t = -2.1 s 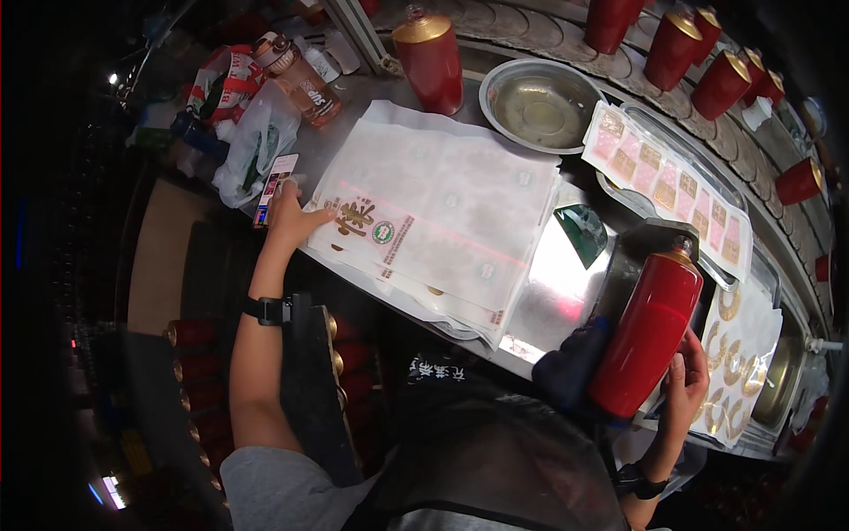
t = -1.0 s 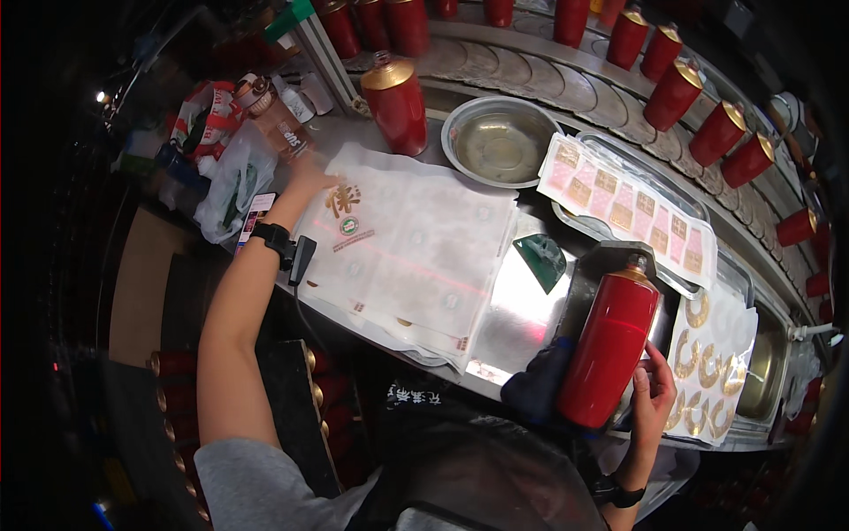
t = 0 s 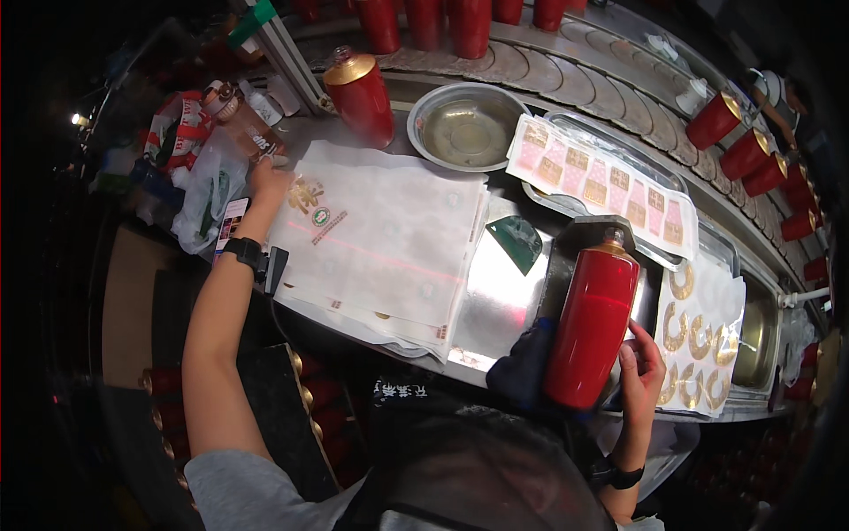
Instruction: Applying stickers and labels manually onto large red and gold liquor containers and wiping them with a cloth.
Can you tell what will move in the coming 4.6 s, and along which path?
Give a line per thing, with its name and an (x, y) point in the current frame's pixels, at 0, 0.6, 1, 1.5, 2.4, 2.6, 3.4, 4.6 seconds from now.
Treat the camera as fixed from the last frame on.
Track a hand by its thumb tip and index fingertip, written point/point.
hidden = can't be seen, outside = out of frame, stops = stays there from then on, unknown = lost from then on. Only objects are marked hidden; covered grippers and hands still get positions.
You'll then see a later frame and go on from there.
gold character decal with green seal: (312, 206) (380, 157) (457, 129) (424, 130) (527, 330) (609, 382) (596, 316) (590, 327)
left hand: (291, 172)/(285, 160) (358, 120)/(360, 81) (443, 87)/(438, 82) (425, 98)/(431, 84) (491, 299)/(514, 253) (607, 323)/(633, 239) (592, 256)/(609, 213) (546, 407)/(584, 314)
right hand: (624, 347)/(633, 321) (621, 345)/(631, 320) (618, 356)/(629, 334) (621, 352)/(632, 322) (574, 395)/(620, 338) (579, 396)/(626, 338) (587, 390)/(612, 328) (581, 392)/(608, 324)

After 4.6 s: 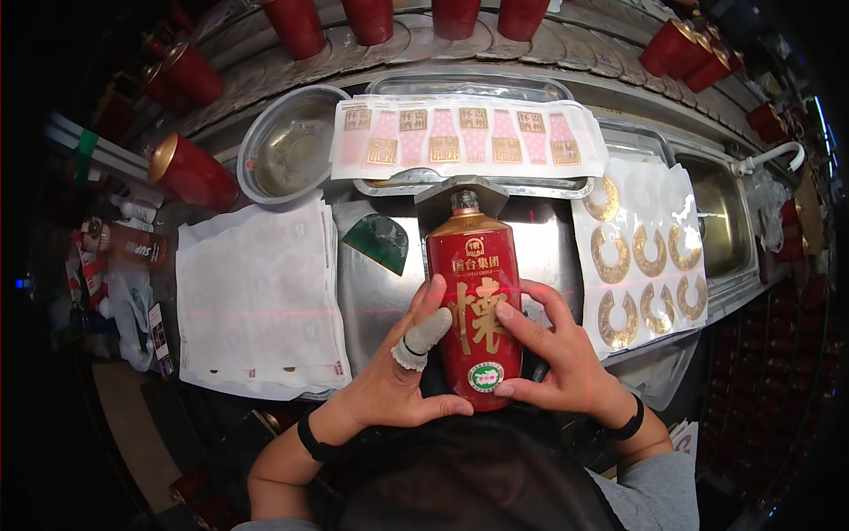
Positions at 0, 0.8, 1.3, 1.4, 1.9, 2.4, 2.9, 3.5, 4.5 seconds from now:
red liquor bottle with gold top: (476, 308) (475, 306) (475, 300) (474, 303) (473, 305) (473, 313) (473, 322) stops
left hand: (468, 413)/(455, 310) (472, 400)/(429, 270) (479, 393)/(479, 313) (476, 395)/(476, 318) unknown
right hand: (499, 389)/(495, 308) (495, 384)/(491, 299) (496, 385)/(485, 307) (496, 387)/(483, 307) (496, 385)/(486, 299) (493, 380)/(491, 290) (492, 381)/(491, 291) (502, 372)/(498, 281) (513, 365)/(513, 263)

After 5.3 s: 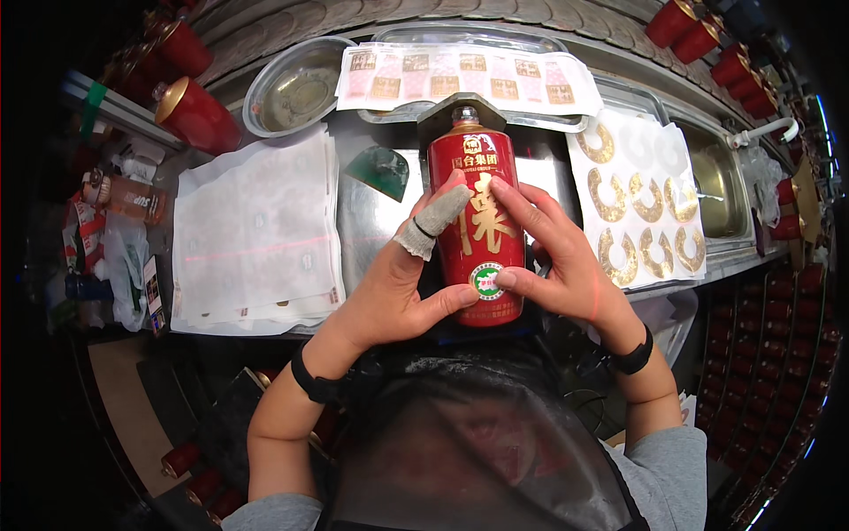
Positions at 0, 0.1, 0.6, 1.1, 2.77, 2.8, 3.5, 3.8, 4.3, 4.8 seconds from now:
dark blue squeegee: hidden hidden hidden hidden hidden hidden hidden (594, 253) (512, 267) (477, 182)
left hand: (476, 295)/(466, 193) (477, 295)/(468, 193) (472, 291)/(454, 185) (470, 288)/(460, 196) (457, 292)/(412, 195) (459, 296)/(413, 198) (470, 307)/(417, 209) (494, 316)/(416, 199) (496, 323)/(424, 213) (493, 322)/(424, 211)
right hand: (499, 285)/(497, 185) (500, 284)/(498, 184) (517, 267)/(510, 179) (513, 281)/(500, 203) (540, 273)/(539, 214) (540, 276)/(534, 224) (519, 298)/(525, 231) (602, 205)/(577, 195) (505, 260)/(496, 229) (472, 182)/(460, 153)

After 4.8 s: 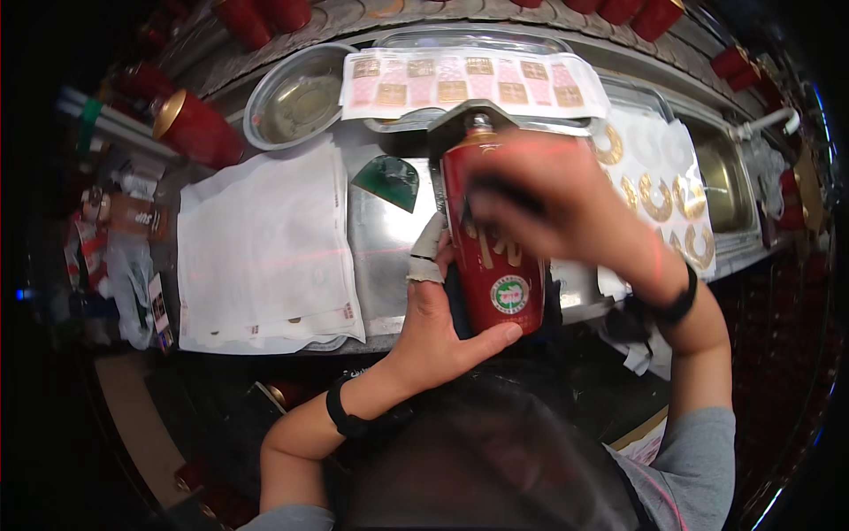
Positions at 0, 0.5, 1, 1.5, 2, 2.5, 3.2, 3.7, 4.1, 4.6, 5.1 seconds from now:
red liquor bottle with gold top: (495, 235) (494, 233) (490, 233) (494, 233) (501, 233) (499, 235) (497, 217) (493, 235) stops
gold character decal with green seal: (499, 239) (496, 226) (488, 229) (494, 226) (502, 226) (503, 227) (500, 218) stops
dark blue squeegee: (501, 194) (524, 139) (523, 197) (547, 223) (571, 207) (567, 171) (577, 262) (577, 317) (563, 339) (559, 340) (546, 308)
left hand: (514, 331)/(442, 221) (510, 327)/(440, 219) (474, 304)/(420, 211) (476, 238)/(423, 175) (470, 221)/(426, 167) (480, 268)/(474, 200) (421, 288)/(402, 228) (474, 332)/(440, 248) (489, 313)/(449, 234) (486, 316)/(447, 237) (477, 302)/(439, 229)
right hand: (495, 193)/(484, 164) (516, 155)/(519, 137) (523, 232)/(523, 209) (542, 212)/(555, 200) (558, 187)/(569, 180) (550, 156)/(561, 141) (478, 316)/(475, 309) (575, 315)/(575, 306) (534, 306)/(544, 293) (538, 300)/(540, 295) (546, 303)/(558, 267)

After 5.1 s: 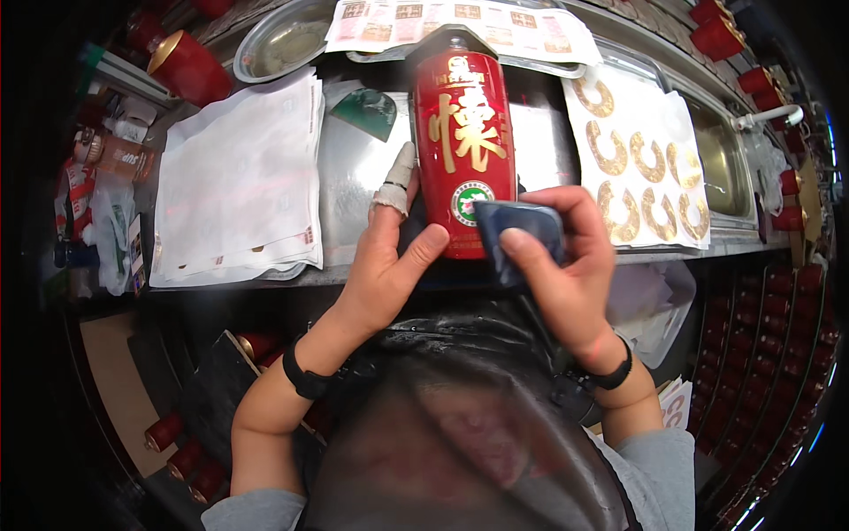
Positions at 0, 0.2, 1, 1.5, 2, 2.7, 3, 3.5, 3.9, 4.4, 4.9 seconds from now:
gold character decal with green seal: (466, 138) (476, 138) (497, 137) (501, 138) (500, 136) (492, 141) (478, 143) (466, 146) (471, 146) (463, 136) (464, 139)
dark blue squeegee: (519, 238) (544, 236) (548, 237) (464, 263) (488, 277) (517, 43) (503, 166) (516, 85) (524, 159) (539, 98) (539, 258)
left hand: (440, 223)/(408, 151) (456, 231)/(417, 153) (464, 255)/(445, 164) (465, 253)/(439, 162) (458, 254)/(427, 158) (496, 255)/(442, 137) (485, 256)/(443, 148) (482, 258)/(439, 125) (490, 261)/(427, 117) (479, 256)/(414, 115) (443, 317)/(438, 229)
right hand: (519, 231)/(534, 193) (540, 224)/(551, 204) (533, 233)/(542, 212) (478, 297)/(457, 281) (497, 315)/(487, 303) (495, 68)/(499, 48) (498, 166)/(504, 144) (503, 104)/(514, 84) (507, 159)/(516, 134) (526, 90)/(543, 86) (529, 256)/(541, 216)

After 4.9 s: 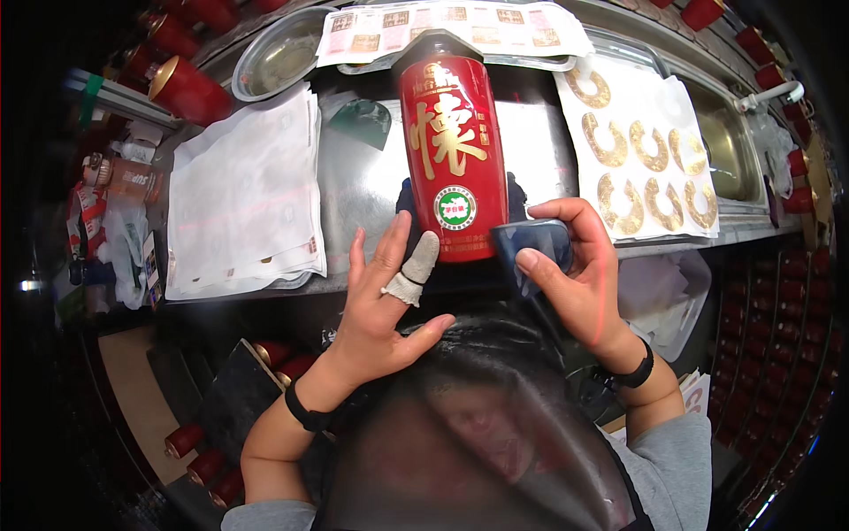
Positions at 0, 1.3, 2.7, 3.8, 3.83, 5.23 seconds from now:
red liquor bottle with gold top: (454, 154) (456, 155) (448, 154) (189, 403) (184, 415) outside
dark blue squeegee: (532, 255) (527, 107) hidden hidden hidden hidden
left hand: (443, 319)/(430, 233) (435, 134)/(427, 99) (425, 44)/(416, 63) (187, 400)/(175, 408) (186, 412)/(176, 423) outside
right hand: (522, 254)/(532, 213) (517, 94)/(521, 76) (477, 242)/(500, 146) (415, 314)/(373, 246) (412, 317)/(369, 250) (328, 304)/(328, 303)

